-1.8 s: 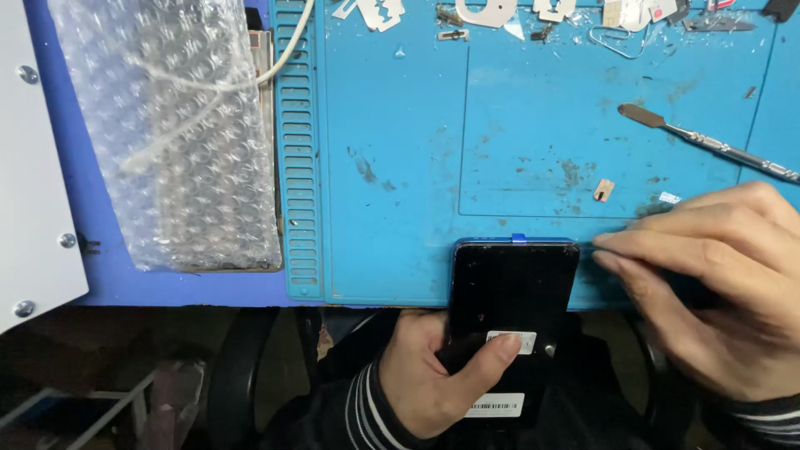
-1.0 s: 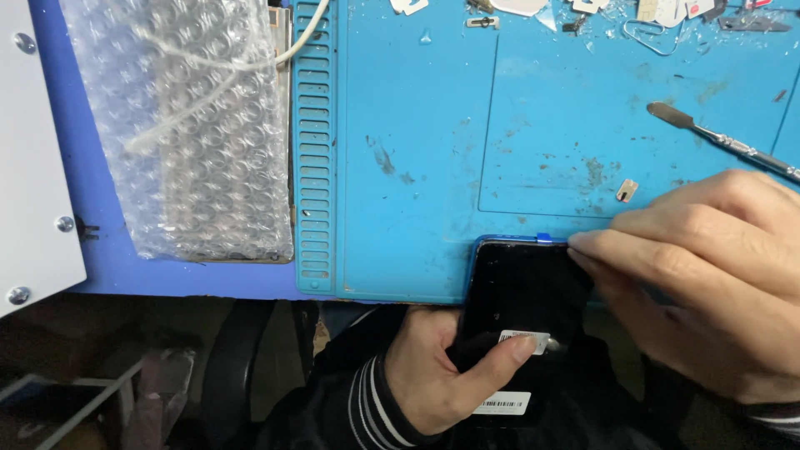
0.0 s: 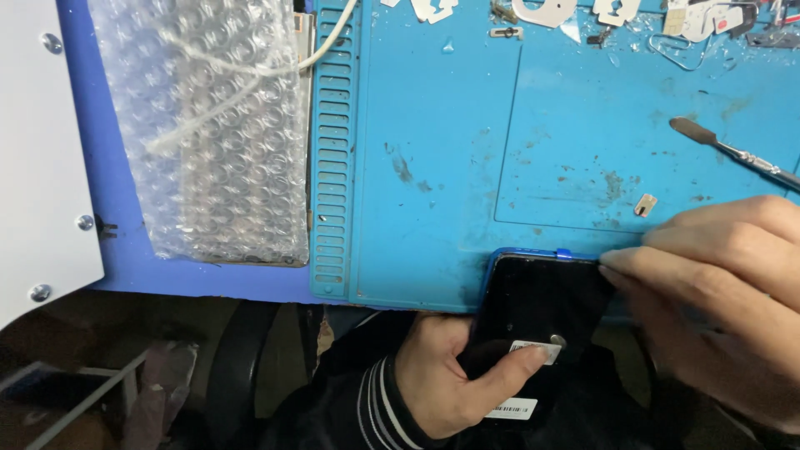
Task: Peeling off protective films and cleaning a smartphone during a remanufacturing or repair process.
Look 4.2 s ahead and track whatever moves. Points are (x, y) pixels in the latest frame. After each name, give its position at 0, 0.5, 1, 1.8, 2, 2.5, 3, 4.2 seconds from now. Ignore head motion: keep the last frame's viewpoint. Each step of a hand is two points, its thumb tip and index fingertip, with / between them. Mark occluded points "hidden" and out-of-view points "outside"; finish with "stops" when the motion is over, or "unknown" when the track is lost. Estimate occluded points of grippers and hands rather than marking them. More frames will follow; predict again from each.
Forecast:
right hand: (622, 276)/(615, 263) (604, 263)/(595, 255) (610, 273)/(590, 256) (599, 286)/(579, 266) (600, 291)/(585, 261) (616, 276)/(611, 268) (637, 313)/(611, 276) (615, 291)/(581, 262)

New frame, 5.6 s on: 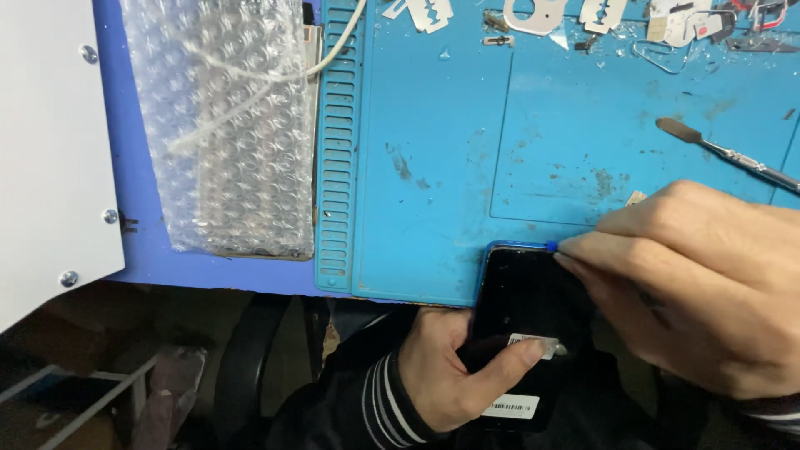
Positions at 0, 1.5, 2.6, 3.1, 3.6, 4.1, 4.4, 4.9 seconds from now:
left hand: (529, 351)/(518, 349) (526, 352)/(515, 356) (523, 351)/(505, 364) (523, 349)/(509, 350) (522, 346)/(525, 306) (523, 349)/(519, 356) (524, 353)/(520, 358) (518, 353)/(523, 321)
right hand: (604, 278)/(565, 252) (565, 266)/(530, 250) (568, 264)/(545, 249) (567, 254)/(533, 233) (564, 296)/(544, 249) (560, 295)/(549, 256) (554, 295)/(541, 258) (552, 275)/(545, 252)

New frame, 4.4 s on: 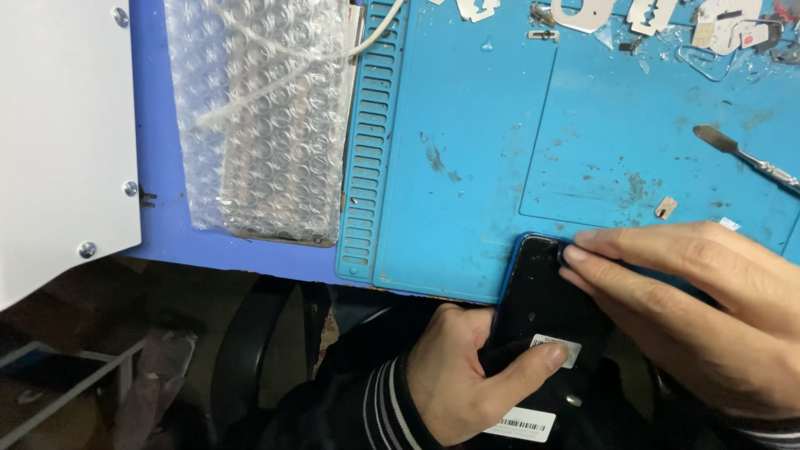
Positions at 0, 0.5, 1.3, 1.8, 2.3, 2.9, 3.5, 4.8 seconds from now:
left hand: (550, 357)/(544, 362) (546, 356)/(550, 325) (544, 354)/(549, 335) (547, 356)/(551, 346) (551, 356)/(545, 361) (547, 353)/(535, 359) (552, 354)/(557, 358) (548, 355)/(554, 338)
right hand: (581, 301)/(572, 263) (579, 281)/(576, 257) (570, 272)/(578, 258) (574, 285)/(580, 268) (572, 281)/(579, 267) (542, 267)/(554, 264) (566, 275)/(578, 269) (570, 277)/(582, 267)

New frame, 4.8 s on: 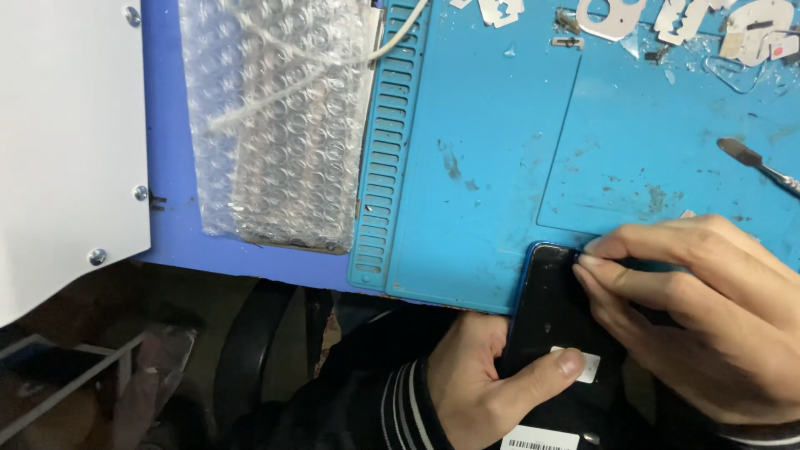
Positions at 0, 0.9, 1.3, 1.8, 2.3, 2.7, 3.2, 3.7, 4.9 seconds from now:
left hand: (562, 365)/(568, 347) (561, 362)/(573, 356) (561, 362)/(582, 301) (565, 366)/(586, 347) (565, 365)/(574, 366) (565, 365)/(559, 373) (559, 368)/(557, 377) (568, 369)/(561, 382) (565, 366)/(570, 352)
right hand: (584, 286)/(598, 275) (563, 276)/(580, 269) (558, 271)/(577, 268) (557, 278)/(575, 279) (554, 269)/(579, 278) (562, 272)/(583, 270) (551, 274)/(572, 273) (565, 286)/(581, 274) (579, 280)/(591, 273)

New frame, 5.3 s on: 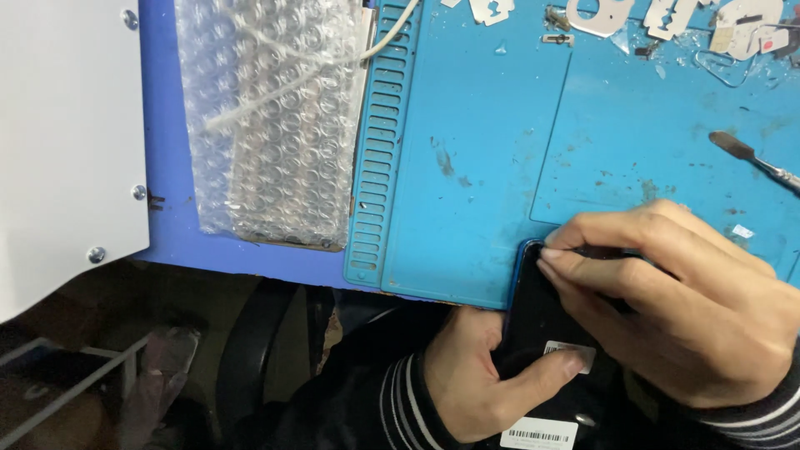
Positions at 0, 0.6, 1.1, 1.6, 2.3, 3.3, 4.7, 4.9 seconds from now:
black smartphone with blue frame: (561, 345) (564, 346) (561, 347) (562, 346) (563, 348) (719, 247) (580, 191) (572, 183)
left hand: (567, 362)/(581, 325) (565, 362)/(578, 335) (566, 362)/(579, 322) (567, 361)/(578, 327) (562, 363)/(580, 304) (693, 279)/(695, 236) (754, 254)/(774, 145) (746, 254)/(785, 125)
right hand: (556, 281)/(562, 264) (552, 294)/(555, 265) (544, 291)/(547, 267) (557, 275)/(565, 257) (547, 279)/(557, 268) outside (704, 218)/(745, 247) (742, 236)/(721, 217)

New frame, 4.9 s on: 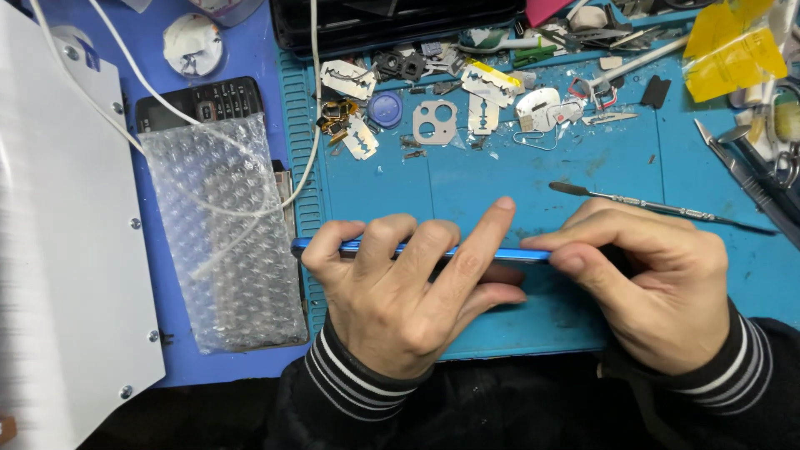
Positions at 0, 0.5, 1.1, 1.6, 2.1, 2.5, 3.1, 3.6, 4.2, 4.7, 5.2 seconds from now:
black smartphone with blue frame: (422, 252) (433, 255) (430, 254) (424, 255) (426, 252) (432, 253) (427, 248) (434, 257) stops
left hand: (533, 274)/(504, 197) (537, 278)/(508, 205) (538, 282)/(513, 206) (544, 301)/(519, 212) (547, 307)/(515, 210) (546, 303)/(517, 208) (540, 266)/(500, 196) (547, 279)/(513, 210) (545, 278)/(510, 213) stops
right hand: (553, 258)/(538, 248) (575, 272)/(562, 249) (566, 268)/(549, 255) (553, 256)/(567, 265) (564, 246)/(551, 245) (568, 250)/(558, 234) (572, 263)/(579, 236) (577, 283)/(597, 273) (571, 276)/(589, 273) (569, 277)/(594, 279) (572, 282)/(592, 286)

